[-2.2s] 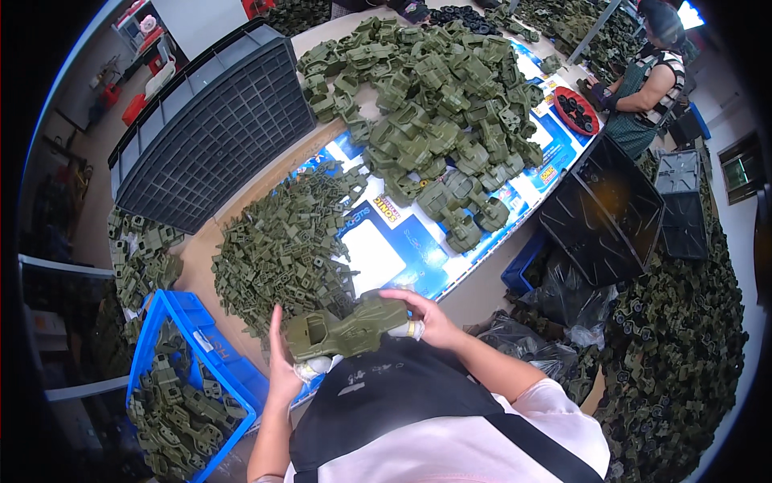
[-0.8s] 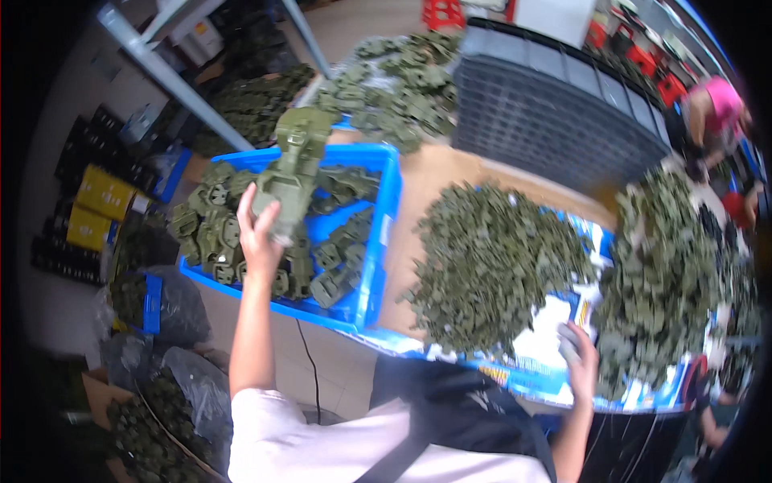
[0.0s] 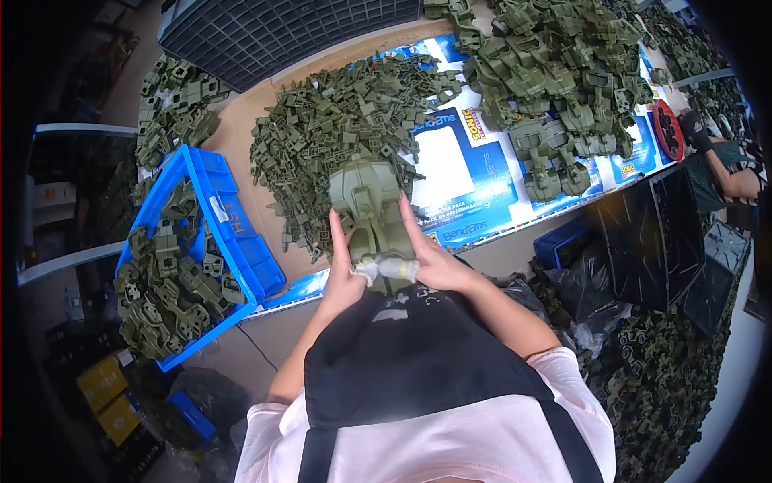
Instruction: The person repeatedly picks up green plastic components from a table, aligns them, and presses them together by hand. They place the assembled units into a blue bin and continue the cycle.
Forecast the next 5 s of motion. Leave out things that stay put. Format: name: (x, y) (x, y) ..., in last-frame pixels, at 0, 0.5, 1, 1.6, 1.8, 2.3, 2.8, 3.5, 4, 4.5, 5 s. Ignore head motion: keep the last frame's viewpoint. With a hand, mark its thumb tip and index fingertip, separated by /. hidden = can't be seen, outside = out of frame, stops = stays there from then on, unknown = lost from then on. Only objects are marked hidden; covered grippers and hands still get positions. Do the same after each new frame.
green toy car upper shell: (372, 217) (465, 157) (474, 165) (474, 165) (474, 165) (474, 165) (474, 165) (474, 165) (385, 180) (344, 209) (397, 232)
green toy car chassis: (373, 227) (293, 213) (342, 221) (367, 239) (371, 247) (335, 237) (364, 250) (374, 254) (343, 206) (335, 220) (395, 242)
small green plastic insert: hidden hidden (407, 156) (395, 212) (396, 220) hidden hidden hidden hidden hidden hidden
small green plastic insert: hidden hidden hidden hidden hidden (404, 122) (411, 243) (390, 283) hidden hidden hidden
left hand: (374, 266)/(328, 210) (267, 225)/(302, 208) (333, 204)/(335, 189) (381, 245)/(377, 204) (389, 256)/(384, 215) (320, 203)/(334, 197) (349, 212)/(376, 213) (366, 217)/(378, 215) (356, 211)/(331, 179) (340, 210)/(322, 191) (387, 248)/(384, 183)
right hand: (386, 272)/(405, 194) (453, 173)/(458, 141) (403, 165)/(403, 150) (426, 215)/(399, 204) (429, 221)/(399, 210) (404, 131)/(401, 118) (422, 256)/(401, 244) (420, 274)/(399, 263) (403, 236)/(410, 182) (383, 261)/(377, 200) (407, 252)/(402, 205)

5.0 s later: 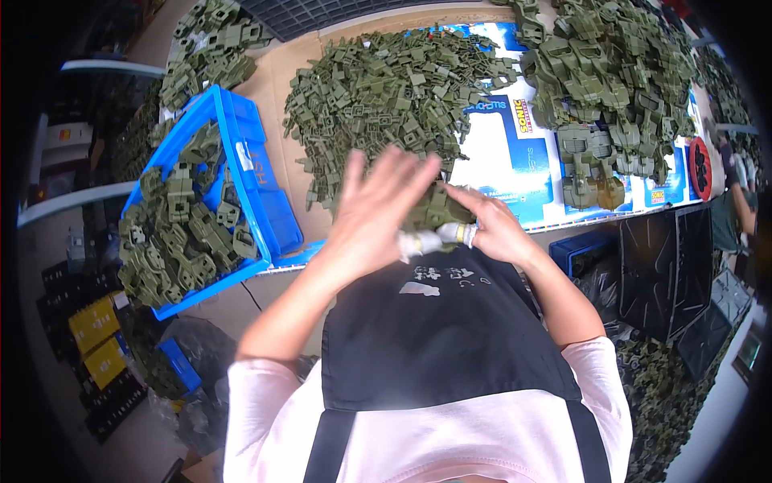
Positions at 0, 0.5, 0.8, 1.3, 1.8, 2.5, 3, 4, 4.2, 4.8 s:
green toy car upper shell: (437, 210) (431, 240) (425, 244) (399, 235) (419, 221) (453, 206) (462, 213) hidden hidden hidden
green toy car chassis: (434, 220) (431, 252) (425, 255) (397, 243) (420, 233) (453, 221) (460, 226) hidden hidden hidden
green toy car upper shell: hidden hidden hidden hidden hidden hidden hidden (185, 248) (187, 245) (408, 186)
green toy car chassis: hidden hidden hidden hidden hidden hidden hidden (185, 245) (182, 242) (408, 197)
left hand: (425, 225)/(438, 156) (416, 256)/(444, 216) (409, 275)/(427, 196) (397, 262)/(392, 203) (415, 252)/(402, 181) (405, 241)/(377, 151) (433, 238)/(408, 162) (202, 254)/(179, 259) (182, 255)/(178, 240) (424, 240)/(364, 161)
right hand: (443, 232)/(445, 183) (446, 254)/(440, 220) (447, 256)/(442, 218) (404, 255)/(384, 195) (432, 240)/(412, 169) (490, 232)/(499, 172) (500, 240)/(504, 193) (530, 47)/(506, 25) (466, 147)/(448, 125) (422, 237)/(441, 167)

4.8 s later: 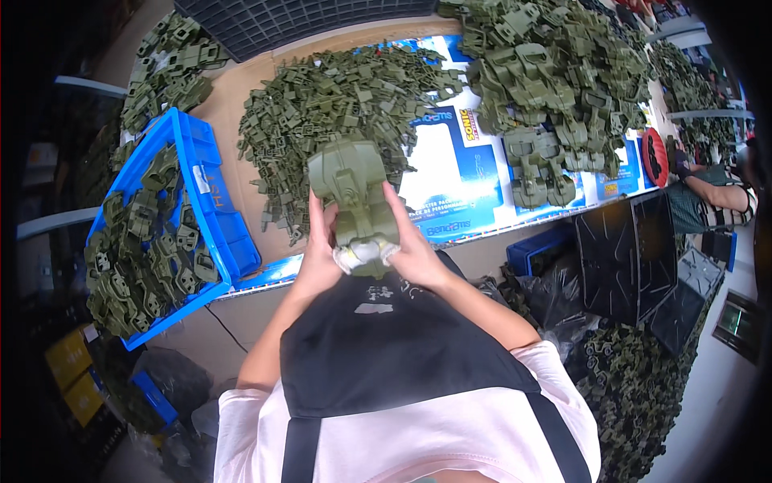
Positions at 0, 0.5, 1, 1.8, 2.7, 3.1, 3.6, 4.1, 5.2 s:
green toy car upper shell: (357, 199) (461, 157) (463, 171) (463, 171) (463, 171) (463, 171) (463, 171) (463, 171) (335, 197)
green toy car chassis: (358, 210) (314, 224) (323, 235) (345, 251) (329, 229) (356, 244) (359, 244) (353, 247) (323, 209)
small green plastic insert: hidden hidden (399, 182) (379, 222) hidden hidden hidden hidden hidden
small green plastic insert: hidden hidden hidden hidden (402, 201) (375, 269) (373, 265) (363, 269) hidden
left hand: (376, 251)/(315, 178) (279, 202)/(317, 196) (316, 207)/(334, 192) (362, 248)/(366, 219) (316, 200)/(339, 202) (362, 205)/(374, 208) (366, 206)/(370, 201) (356, 213)/(362, 209) (345, 209)/(312, 177)
right hand: (375, 248)/(388, 180) (439, 183)/(460, 150) (408, 195)/(405, 176) (405, 234)/(386, 222) (420, 205)/(413, 188) (413, 273)/(384, 264) (403, 268)/(378, 265) (386, 281)/(368, 271) (365, 252)/(366, 194)

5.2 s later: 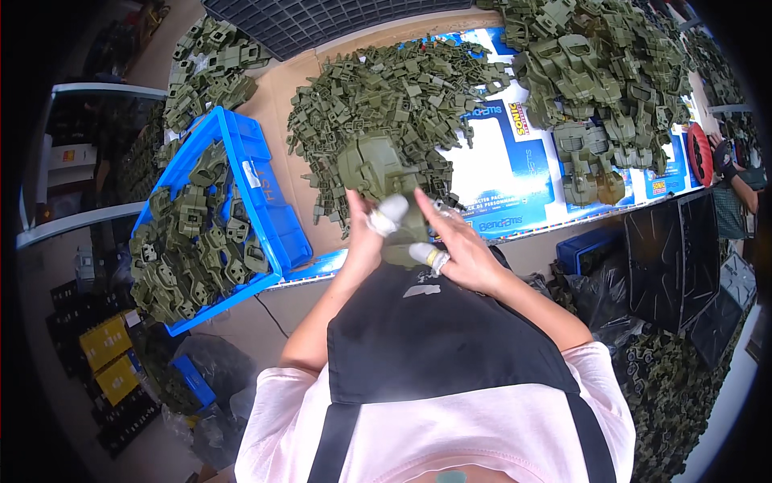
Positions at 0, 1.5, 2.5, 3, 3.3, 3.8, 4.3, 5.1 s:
green toy car upper shell: (388, 191) (419, 238) (417, 205) (502, 220) (510, 235) (680, 198) (660, 164) (677, 164)
green toy car chassis: (376, 203) (408, 246) (402, 226) (530, 240) (527, 250) (681, 199) (662, 166) (677, 166)
left hand: (399, 203)/(364, 171) (387, 266)/(382, 200) (427, 244)/(375, 154) (419, 271)/(408, 173) (425, 252)/(418, 187) (449, 199)/(461, 159) (269, 235)/(249, 213) (178, 226)/(152, 220)
right hand: (419, 246)/(420, 188) (478, 249)/(466, 212) (442, 225)/(443, 152) (493, 240)/(507, 179) (499, 255)/(511, 211) (664, 210)/(671, 222) (670, 170)/(676, 168) (543, 201)/(544, 184)

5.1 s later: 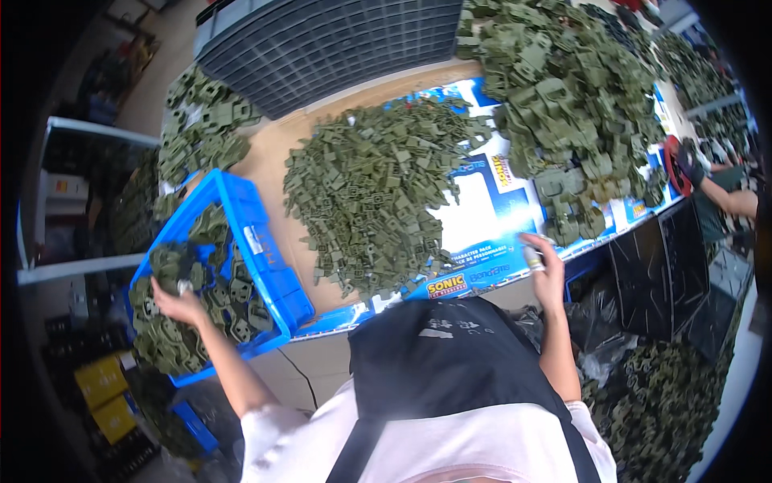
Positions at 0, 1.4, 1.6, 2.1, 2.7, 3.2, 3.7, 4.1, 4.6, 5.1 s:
green toy car upper shell: (171, 266) (506, 212) (509, 223) stops
green toy car chassis: (172, 270) (333, 256) (345, 264) (402, 282) (407, 295) (406, 297) (377, 268) (406, 280) (419, 289) (409, 291)
small green plastic insert: hidden hidden (446, 256) (447, 264) (442, 271) (437, 270) hidden hidden hidden hidden
small green plastic insert: hidden hidden hidden hidden hidden hidden (432, 205) (430, 304) (429, 317) (419, 316)
left hand: (179, 286)/(154, 279) (324, 275)/(319, 244) (308, 270)/(350, 248) (413, 277)/(411, 242) (423, 298)/(429, 256) (422, 301)/(429, 269) (365, 247)/(384, 243) (400, 250)/(420, 257) (430, 261)/(433, 258) (418, 268)/(416, 260)
right hand: (526, 253)/(526, 237) (505, 251)/(524, 212) (453, 263)/(459, 242) (456, 274)/(450, 257) (475, 285)/(449, 266) (469, 279)/(444, 268) (436, 215)/(446, 204) (452, 314)/(442, 301) (455, 321)/(440, 316) (442, 321)/(423, 315)

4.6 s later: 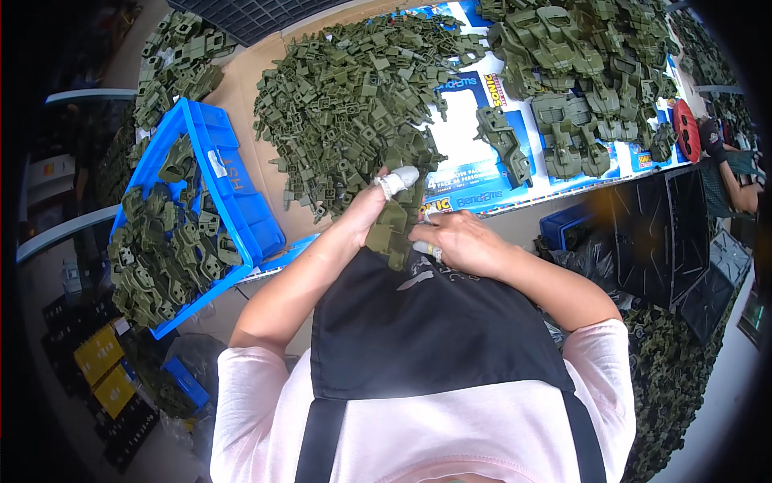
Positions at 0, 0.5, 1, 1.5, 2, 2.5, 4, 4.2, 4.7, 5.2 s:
green toy car upper shell: (503, 145) (503, 145) (436, 133) (385, 157) (355, 160) (429, 198) (432, 203) (374, 226) (400, 193) (415, 227)
green toy car chassis: (399, 205) (388, 210) (371, 157) (363, 162) (347, 170) (426, 209) (426, 206) (366, 232) (388, 205) (409, 241)
left hand: (411, 172)/(416, 172) (397, 181)/(398, 175) (369, 147)/(371, 129) (347, 158)/(357, 143) (350, 166)/(335, 146) (418, 213)/(425, 136) (378, 252)/(361, 199) (376, 246)/(363, 202) (367, 188)/(362, 135) (370, 268)/(347, 170)
right hand: (441, 244)/(422, 237) (425, 244)/(403, 237) (444, 188)/(459, 138) (406, 218)/(421, 152) (403, 219)/(413, 151) (439, 222)/(434, 170) (380, 250)/(347, 200) (402, 228)/(358, 192) (422, 191)/(479, 103) (455, 241)/(461, 185)

